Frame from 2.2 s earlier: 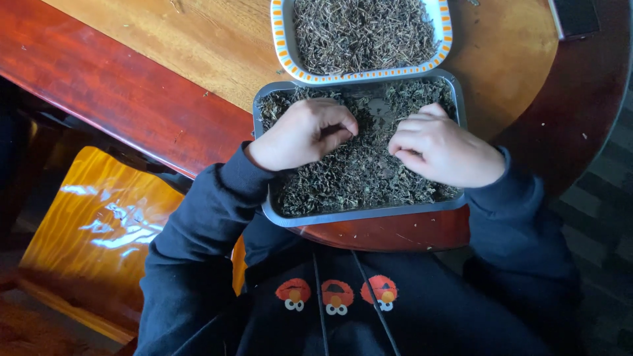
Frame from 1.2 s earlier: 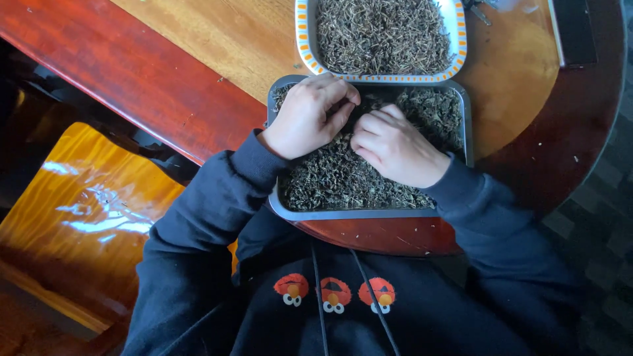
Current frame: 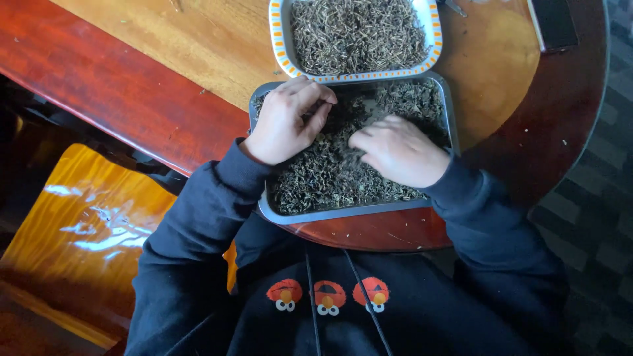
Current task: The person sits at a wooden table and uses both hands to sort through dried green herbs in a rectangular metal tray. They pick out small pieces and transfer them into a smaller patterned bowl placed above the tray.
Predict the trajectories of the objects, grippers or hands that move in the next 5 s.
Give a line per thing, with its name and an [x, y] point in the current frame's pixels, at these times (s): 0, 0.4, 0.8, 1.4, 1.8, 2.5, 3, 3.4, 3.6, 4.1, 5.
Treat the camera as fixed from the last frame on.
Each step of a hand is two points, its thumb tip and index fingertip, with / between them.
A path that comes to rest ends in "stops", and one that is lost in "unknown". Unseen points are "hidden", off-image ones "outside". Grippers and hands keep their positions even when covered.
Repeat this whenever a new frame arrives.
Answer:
small dried herb sprig: hidden hidden hidden [387, 126] [388, 117] [368, 115] [364, 114] hidden hidden hidden hidden
left hand: [330, 107]/[331, 102] [329, 103]/[332, 100] [329, 58]/[328, 65] [355, 133]/[357, 132] [367, 133]/[365, 135] [364, 119]/[371, 105] [362, 111]/[370, 96] [345, 106]/[366, 100] [344, 105]/[363, 112] [349, 107]/[355, 110] [347, 95]/[355, 103]
right hand: [363, 150]/[349, 139] [367, 147]/[354, 150] [376, 151]/[379, 145] [391, 128]/[396, 127] [394, 118]/[396, 116] [376, 115]/[376, 116] [365, 116]/[372, 115] [387, 139]/[380, 127] [388, 130]/[385, 121] [390, 128]/[391, 129] [365, 128]/[368, 132]

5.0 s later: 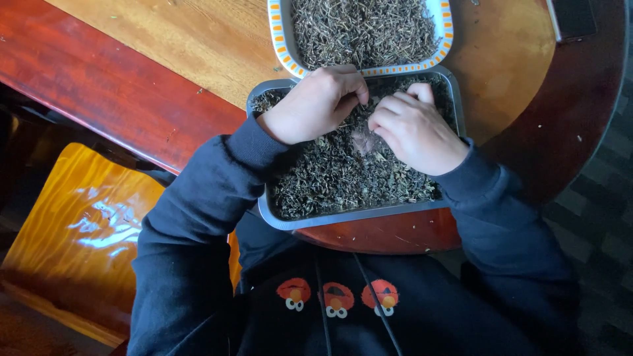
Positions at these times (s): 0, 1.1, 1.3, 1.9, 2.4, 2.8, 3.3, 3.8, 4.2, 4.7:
left hand: [354, 95]/[363, 103] [350, 74]/[362, 79] [325, 46]/[348, 28] [334, 58]/[341, 62] [336, 67]/[340, 67] [346, 81]/[352, 83] [348, 89]/[352, 90] [346, 142]/[356, 138] [341, 141]/[346, 142] [341, 142]/[343, 141]
right hand: [373, 128]/[375, 132] [414, 59]/[408, 60] [393, 103]/[393, 91] [378, 140]/[378, 144] [377, 138]/[380, 147] [409, 71]/[405, 51] [380, 142]/[366, 133] [391, 134]/[387, 121] [376, 137]/[376, 129] [388, 116]/[389, 117]

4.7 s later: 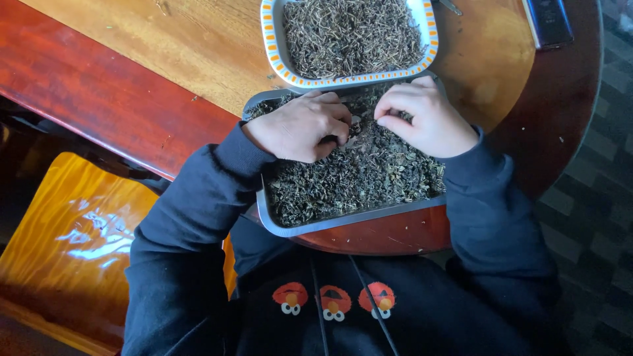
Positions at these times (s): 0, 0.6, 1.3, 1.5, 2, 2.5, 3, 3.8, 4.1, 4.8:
small dried herb sprig: [376, 121] [379, 120] [357, 131] [355, 127] [352, 126] [351, 125] [353, 124] hidden hidden hidden
left hand: [334, 147]/[337, 146] [337, 144]/[343, 145] [356, 134]/[355, 137] [352, 130]/[352, 132] [350, 127]/[350, 127] [350, 128]/[348, 128] [351, 125]/[349, 126] [325, 77]/[335, 46] [326, 76]/[335, 45] [346, 133]/[345, 126]
right hand: [379, 120]/[380, 121] [381, 113]/[377, 114] [362, 124]/[361, 125] [374, 131]/[372, 133] [374, 160]/[373, 154] [375, 158]/[378, 158] [376, 132]/[377, 133] [366, 160]/[360, 156] [362, 163]/[360, 159] [403, 104]/[402, 102]

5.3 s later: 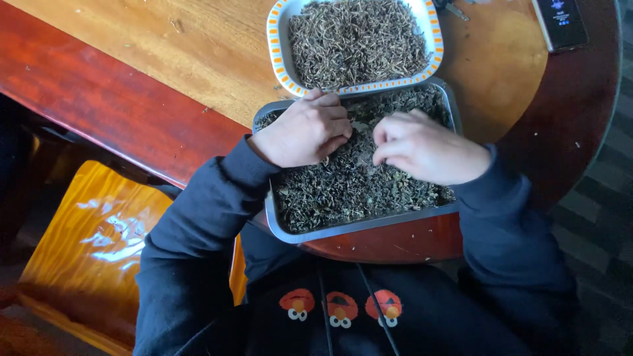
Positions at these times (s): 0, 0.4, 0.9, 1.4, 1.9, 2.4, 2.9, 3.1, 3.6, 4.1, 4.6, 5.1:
small dried herb sprig: hidden [377, 162] [378, 135] [353, 143] [348, 135] hidden hidden hidden hidden hidden hidden hidden
left hand: [347, 140]/[340, 137] [346, 138]/[341, 137] [349, 142]/[344, 139] [350, 146]/[340, 146] [344, 136]/[336, 138] [335, 79]/[327, 85] [337, 148]/[341, 132] [334, 130]/[336, 125] [350, 120]/[352, 132] [337, 127]/[351, 126] [339, 114]/[334, 116] [333, 100]/[327, 91]
right hand: [385, 157]/[380, 161] [380, 161]/[379, 162] [385, 134]/[385, 134] [361, 144]/[360, 142] [359, 160]/[364, 160] [384, 95]/[392, 109] [387, 161]/[382, 141] [380, 166]/[375, 159] [411, 98]/[409, 95] [402, 137]/[394, 135] [431, 108]/[432, 101] [392, 124]/[388, 127]

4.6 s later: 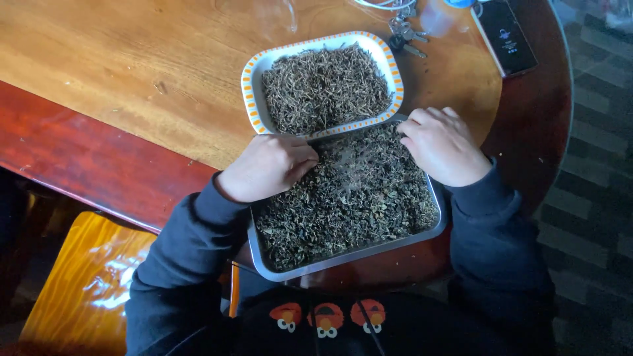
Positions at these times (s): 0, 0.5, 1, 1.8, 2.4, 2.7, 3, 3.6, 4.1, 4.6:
left hand: [316, 160]/[311, 162] [311, 145]/[304, 138] [312, 135]/[306, 134] [309, 131]/[304, 133] [309, 138]/[302, 135] stops
right hand: [402, 143]/[402, 135] [366, 163]/[363, 165] [366, 171]/[363, 170] [348, 157]/[345, 159] [350, 159]/[344, 160] [352, 161]/[351, 162] [357, 135]/[354, 132] [336, 160]/[337, 159] [348, 138]/[344, 134] [332, 163]/[329, 165]

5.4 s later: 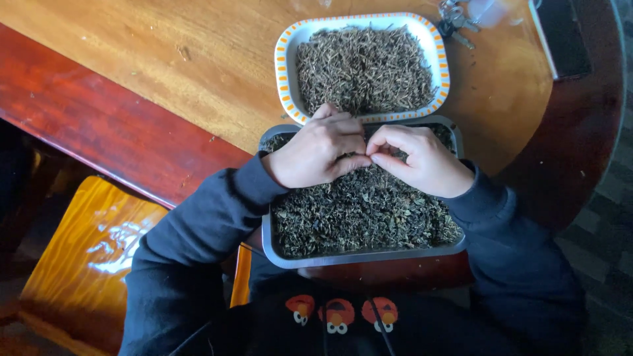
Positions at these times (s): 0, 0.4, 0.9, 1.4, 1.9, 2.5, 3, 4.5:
small dried herb sprig: [369, 157] [362, 154] [363, 146] hidden hidden hidden hidden hidden
left hand: [374, 163]/[363, 157] [365, 155]/[352, 157] [359, 146]/[358, 144] [356, 146]/[356, 143] [354, 147]/[353, 144] [355, 148]/[352, 146] stops
right hand: [374, 153]/[371, 154] [391, 170]/[383, 174] [389, 185]/[383, 186] [397, 177]/[391, 175] [388, 173]/[383, 173] [394, 158]/[389, 160] [401, 129]/[388, 116] [391, 153]/[398, 149]

